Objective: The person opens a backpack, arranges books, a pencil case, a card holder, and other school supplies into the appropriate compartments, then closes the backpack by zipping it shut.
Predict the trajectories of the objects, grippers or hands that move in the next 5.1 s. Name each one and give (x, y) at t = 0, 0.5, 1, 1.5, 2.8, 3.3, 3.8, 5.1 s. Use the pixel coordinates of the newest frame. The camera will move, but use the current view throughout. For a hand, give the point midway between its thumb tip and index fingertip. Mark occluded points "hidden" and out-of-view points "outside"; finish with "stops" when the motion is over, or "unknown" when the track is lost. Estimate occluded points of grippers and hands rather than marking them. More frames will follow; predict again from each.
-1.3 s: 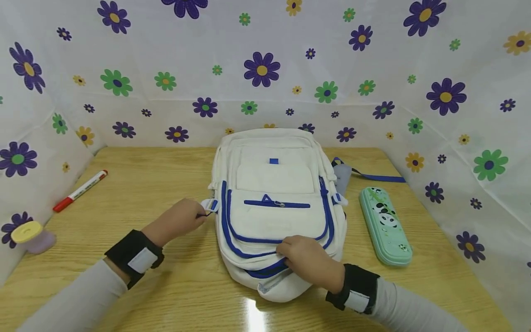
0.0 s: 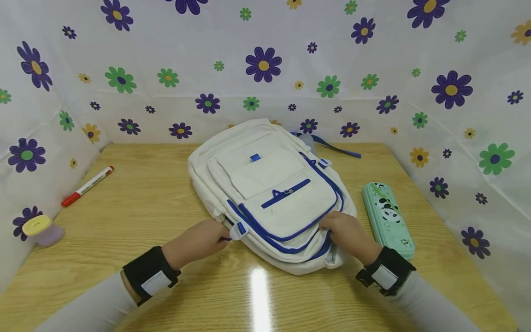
left hand: (220, 240) (224, 244) (226, 248) (225, 237) (233, 210) stops
right hand: (314, 225) (260, 251) (232, 246) (231, 244) (246, 249) (253, 254) (259, 259) (290, 270)

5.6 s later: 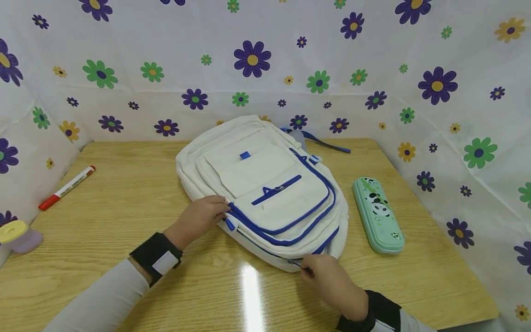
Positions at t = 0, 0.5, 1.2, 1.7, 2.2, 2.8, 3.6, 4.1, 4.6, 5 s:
right hand: (294, 267) (305, 264) (321, 261) (329, 253) (334, 246) (336, 236) (336, 219) (333, 213) (332, 186) (325, 190)

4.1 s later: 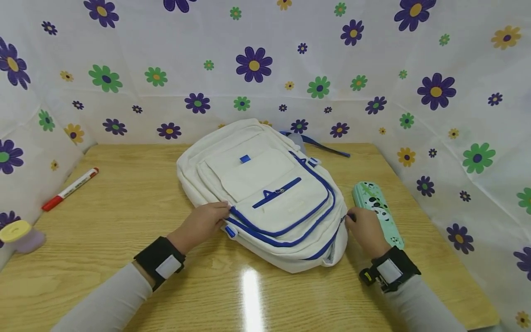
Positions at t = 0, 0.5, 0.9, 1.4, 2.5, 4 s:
white backpack with blue trim: (264, 192) (263, 192) (263, 192) (259, 194) (249, 197) (250, 200)
left hand: (221, 217) (213, 209) (217, 208) (202, 192) (194, 175) (251, 251)
right hand: (333, 216) (331, 189) (325, 193) (317, 209) (296, 233) (282, 258)

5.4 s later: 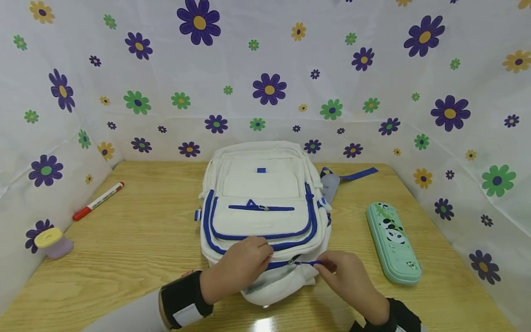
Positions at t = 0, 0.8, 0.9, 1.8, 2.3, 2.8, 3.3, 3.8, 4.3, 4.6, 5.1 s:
white backpack with blue trim: (262, 212) (261, 212) (261, 212) (255, 211) stops
left hand: (263, 250) (260, 250) (259, 250) (240, 247) (233, 246) (229, 248) (229, 251) (228, 254) (227, 258) (228, 258) (223, 243)
right hand: (303, 260) (315, 249) (316, 248) (319, 242) (316, 238) (318, 234) (319, 227) (319, 220) (315, 216) (316, 220) (307, 200)

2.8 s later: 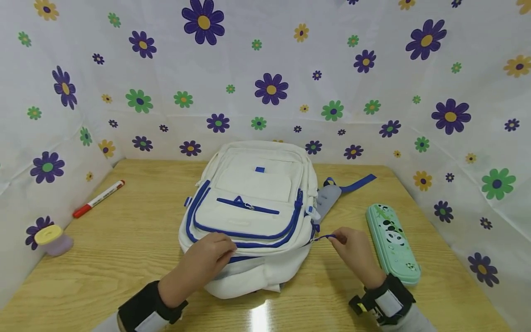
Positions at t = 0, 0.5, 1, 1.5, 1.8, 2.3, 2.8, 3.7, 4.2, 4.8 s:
left hand: (230, 247) (229, 250) (228, 253) (228, 257) (228, 257) (224, 242) (221, 235) (224, 226) stops
right hand: (318, 235) (319, 227) (319, 220) (315, 216) (316, 220) (307, 201) (284, 205) (298, 198) (297, 201) (297, 207)

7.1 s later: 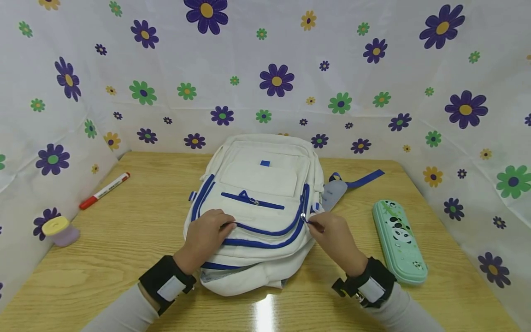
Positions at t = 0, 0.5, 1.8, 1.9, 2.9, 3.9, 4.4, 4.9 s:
left hand: (229, 221) (230, 220) (230, 220) (229, 220) (230, 221) (229, 225) (239, 235) (250, 257)
right hand: (298, 221) (294, 232) (273, 247) (271, 248) (258, 255) (243, 265) (262, 247) (266, 244)

